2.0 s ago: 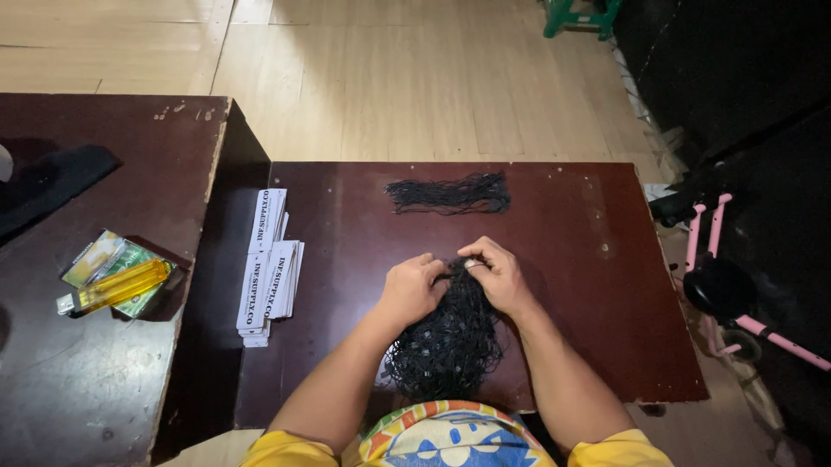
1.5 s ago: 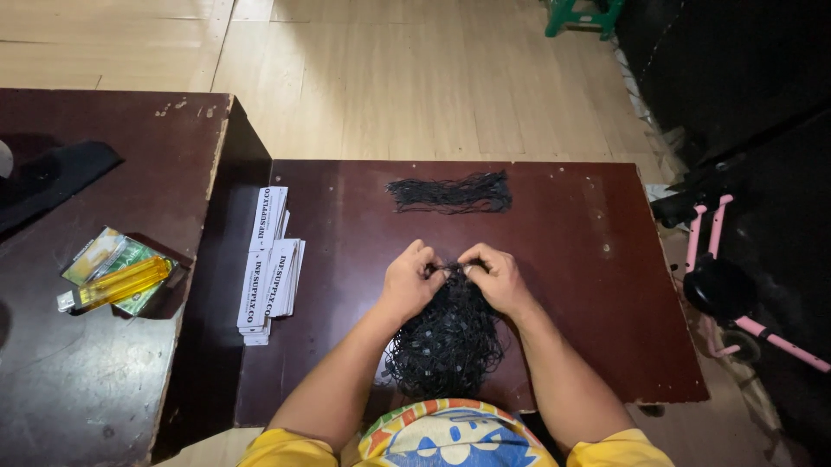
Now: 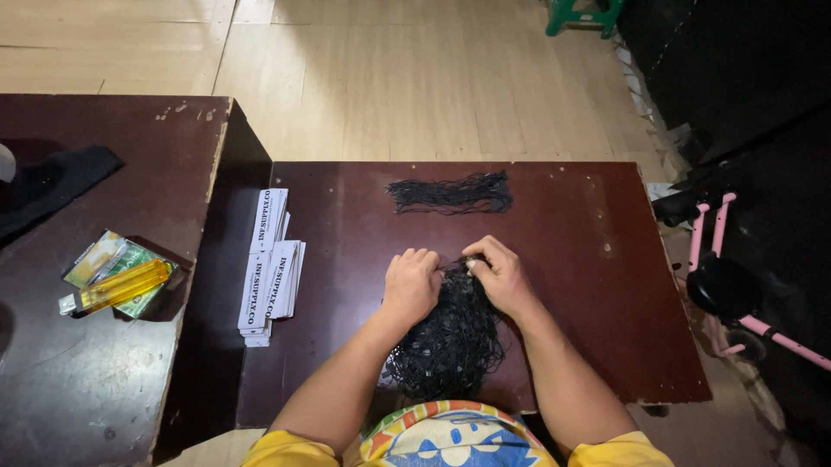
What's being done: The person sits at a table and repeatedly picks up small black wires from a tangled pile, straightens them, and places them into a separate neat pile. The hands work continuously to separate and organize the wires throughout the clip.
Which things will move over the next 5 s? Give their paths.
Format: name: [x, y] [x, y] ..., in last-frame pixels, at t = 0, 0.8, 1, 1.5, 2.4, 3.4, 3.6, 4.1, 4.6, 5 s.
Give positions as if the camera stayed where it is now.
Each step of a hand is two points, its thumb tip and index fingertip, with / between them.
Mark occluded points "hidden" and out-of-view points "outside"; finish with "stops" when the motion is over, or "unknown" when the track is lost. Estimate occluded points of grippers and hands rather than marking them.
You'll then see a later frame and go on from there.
left hand: [441, 275]/[434, 273] [448, 283]/[446, 273] [445, 281]/[439, 277] [446, 274]/[440, 265] [453, 283]/[444, 278] [450, 279]/[450, 273] [471, 286]/[470, 250] [447, 268]/[449, 263] [471, 290]/[467, 241] [468, 279]/[469, 264]
right hand: [469, 261]/[462, 255] [464, 275]/[461, 268] [463, 275]/[462, 267] [462, 278]/[466, 273] [464, 268]/[468, 269] [484, 256]/[484, 253] [469, 271]/[469, 265] [480, 259]/[484, 261] [461, 272]/[452, 267] [467, 263]/[462, 253]

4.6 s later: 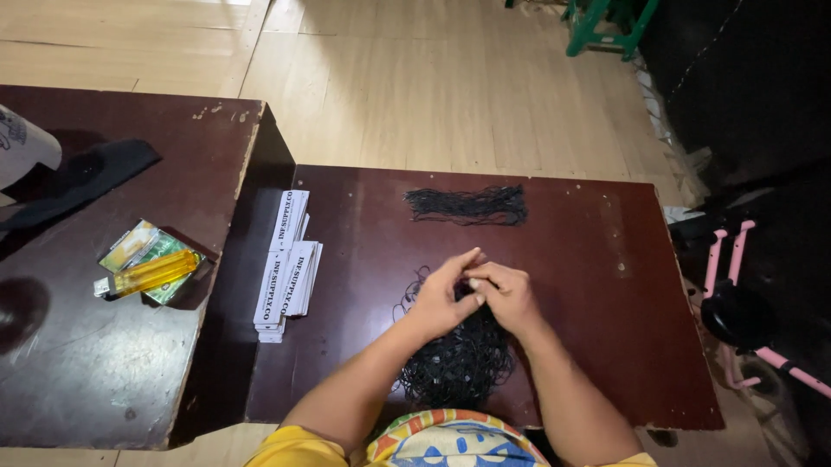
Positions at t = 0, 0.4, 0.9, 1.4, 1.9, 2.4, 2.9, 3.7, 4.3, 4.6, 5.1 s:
thin black wire: [467, 280] [472, 274] [477, 265] [477, 276] [486, 263] [464, 247] [464, 245] [465, 246] [468, 245] [472, 245] [467, 226]
left hand: [481, 299]/[479, 250] [478, 288]/[480, 274] [451, 266]/[454, 271] [482, 300]/[482, 261] [455, 269]/[457, 271] [415, 247]/[411, 247] [398, 244]/[400, 228] [414, 259]/[415, 247] [436, 265]/[409, 234] [429, 261]/[424, 261] [447, 272]/[432, 241]
right hand: [472, 280]/[463, 275] [479, 272]/[473, 262] [501, 261]/[496, 253] [481, 271]/[475, 266] [520, 250]/[521, 248] [519, 254]/[518, 248] [533, 250]/[531, 238] [531, 261]/[519, 255] [514, 256]/[522, 242] [521, 255]/[518, 245] [490, 265]/[494, 239]

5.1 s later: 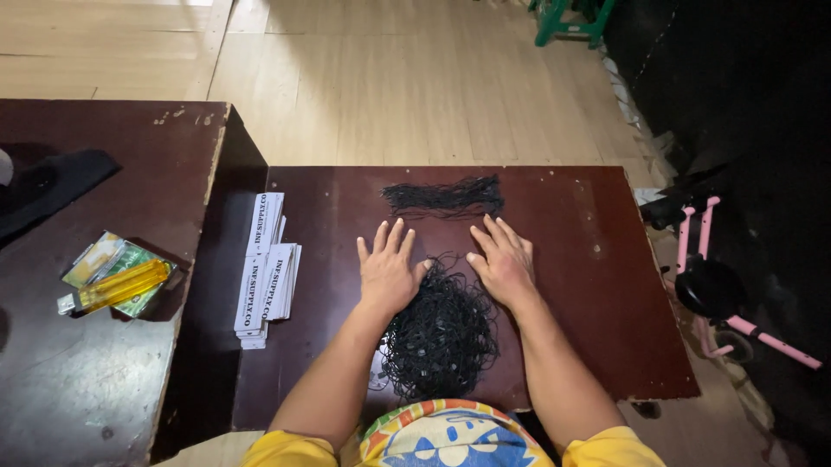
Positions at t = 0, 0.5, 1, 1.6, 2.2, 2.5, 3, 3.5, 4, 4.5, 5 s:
thin black wire: hidden hidden hidden hidden hidden hidden [436, 258] [439, 248] [450, 259] [468, 250] [449, 235]
left hand: [429, 264]/[412, 235] [439, 260]/[425, 237] [438, 243]/[418, 215] [410, 241]/[413, 230] [428, 257]/[432, 248] [416, 250]/[420, 236] [425, 254]/[431, 239] [418, 249]/[420, 242] [446, 280]/[449, 259] [446, 264]/[450, 261] [403, 237]/[397, 236]
right hand: [470, 255]/[473, 230] [460, 256]/[464, 231] [452, 248]/[462, 219] [466, 257]/[458, 254] [467, 274]/[460, 270] [466, 261]/[458, 254] [439, 267]/[438, 257] [458, 251]/[454, 244] [451, 266]/[460, 264] [496, 237]/[497, 243] [505, 233]/[508, 236]

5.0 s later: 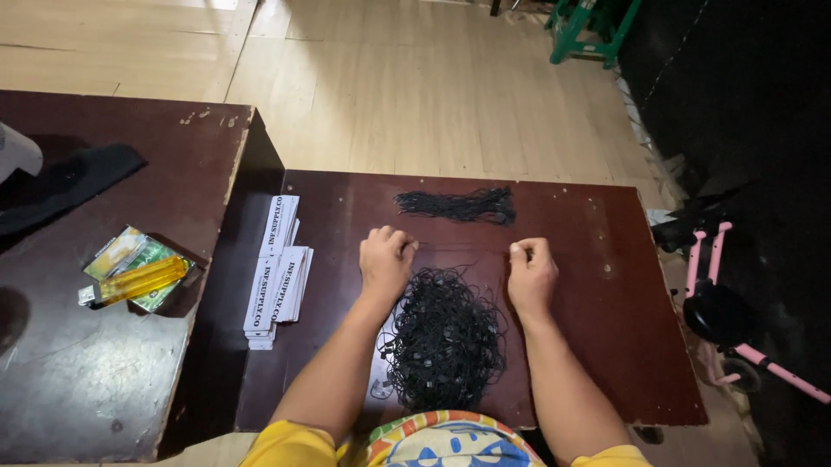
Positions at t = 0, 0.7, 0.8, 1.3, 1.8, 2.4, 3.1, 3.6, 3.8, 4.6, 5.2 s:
thin black wire: [462, 246] [456, 242] [453, 242] [456, 242] [460, 228] hidden hidden hidden hidden hidden hidden
thin black wire: hidden hidden hidden hidden hidden hidden hidden hidden hidden [476, 268] [470, 248]
left hand: [415, 245]/[410, 244] [375, 241]/[382, 234] [381, 244]/[387, 242] [412, 267]/[402, 245] [426, 254]/[408, 227] [431, 249]/[407, 219] [406, 242]/[400, 218] [431, 282]/[426, 273] [433, 273]/[424, 270] [461, 289]/[469, 284] [423, 255]/[416, 258]
right hand: [518, 247]/[521, 250] [523, 251]/[523, 245] [520, 254]/[515, 247] [515, 261]/[505, 254] [498, 253]/[514, 237] [491, 251]/[512, 229] [503, 253]/[508, 234] [459, 296]/[459, 289] [462, 282]/[465, 282] [493, 260]/[489, 252] [525, 248]/[526, 242]

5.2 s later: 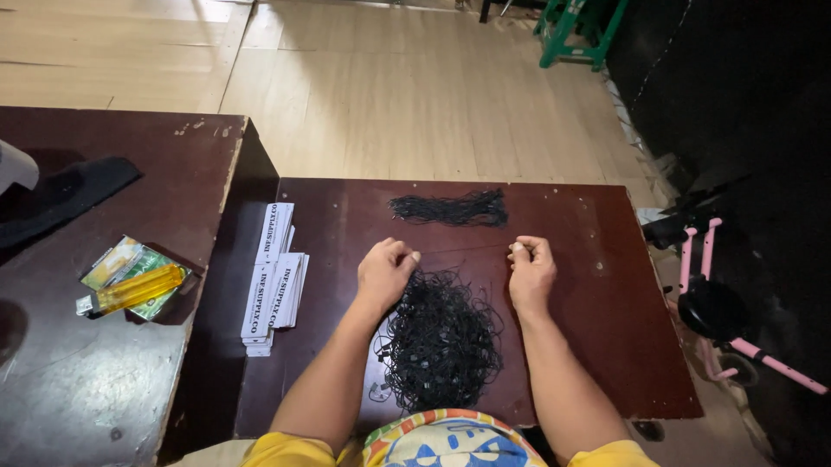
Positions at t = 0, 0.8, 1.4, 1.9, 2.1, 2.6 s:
left hand: [417, 257]/[411, 260] [380, 245]/[381, 227] [424, 260]/[412, 236] [418, 258]/[418, 231] [422, 259]/[414, 233] [427, 259]/[416, 232]
right hand: [518, 248]/[519, 242] [519, 251]/[515, 241] [514, 260]/[503, 251] [523, 260]/[512, 252] [520, 260]/[508, 252] [513, 262]/[501, 256]

